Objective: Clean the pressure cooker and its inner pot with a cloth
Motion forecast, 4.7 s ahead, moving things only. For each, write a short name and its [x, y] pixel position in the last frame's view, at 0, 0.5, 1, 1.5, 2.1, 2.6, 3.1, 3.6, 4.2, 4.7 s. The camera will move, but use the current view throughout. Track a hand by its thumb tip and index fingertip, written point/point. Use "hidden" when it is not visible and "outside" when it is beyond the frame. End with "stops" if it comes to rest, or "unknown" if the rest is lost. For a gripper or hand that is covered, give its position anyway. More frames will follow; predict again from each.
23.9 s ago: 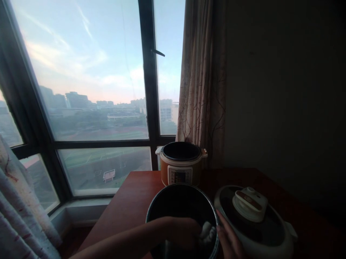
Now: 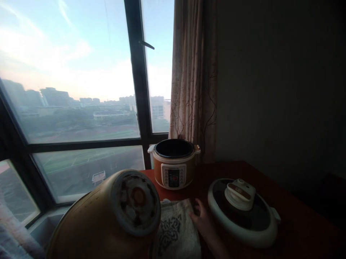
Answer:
metal inner pot with dark lining: hidden hidden [174, 223] [175, 224] [176, 160] [178, 135] [176, 139] [175, 146] [175, 150] [176, 155]
orange and white pressure cooker body: [174, 165] [174, 165] [174, 165] [174, 165] [174, 165] [174, 165] [174, 165] [174, 165] [172, 169] [173, 177]

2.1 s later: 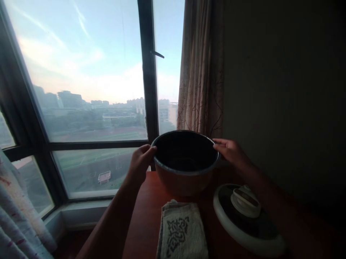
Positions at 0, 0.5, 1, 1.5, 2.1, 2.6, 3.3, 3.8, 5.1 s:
metal inner pot with dark lining: [185, 163] [186, 139] [183, 142] [182, 149] [182, 153] [183, 158] [182, 162] stops
orange and white pressure cooker body: [181, 167] [181, 167] [181, 167] [181, 167] [180, 171] [181, 179] [182, 186] stops
left hand: [158, 148]/[155, 156] [167, 130]/[166, 133] [167, 133]/[165, 137] [164, 148]/[165, 145] [166, 152]/[166, 150] [164, 155]/[164, 153] [163, 157]/[162, 154] [156, 163]/[157, 158] [154, 160]/[156, 155]
right hand: [213, 145]/[210, 141] [205, 127]/[204, 124] [198, 131]/[200, 130] [195, 142]/[197, 140] [196, 149]/[198, 148] [197, 154]/[200, 154] [204, 157]/[199, 157] [211, 162]/[207, 158] [239, 197]/[239, 192]

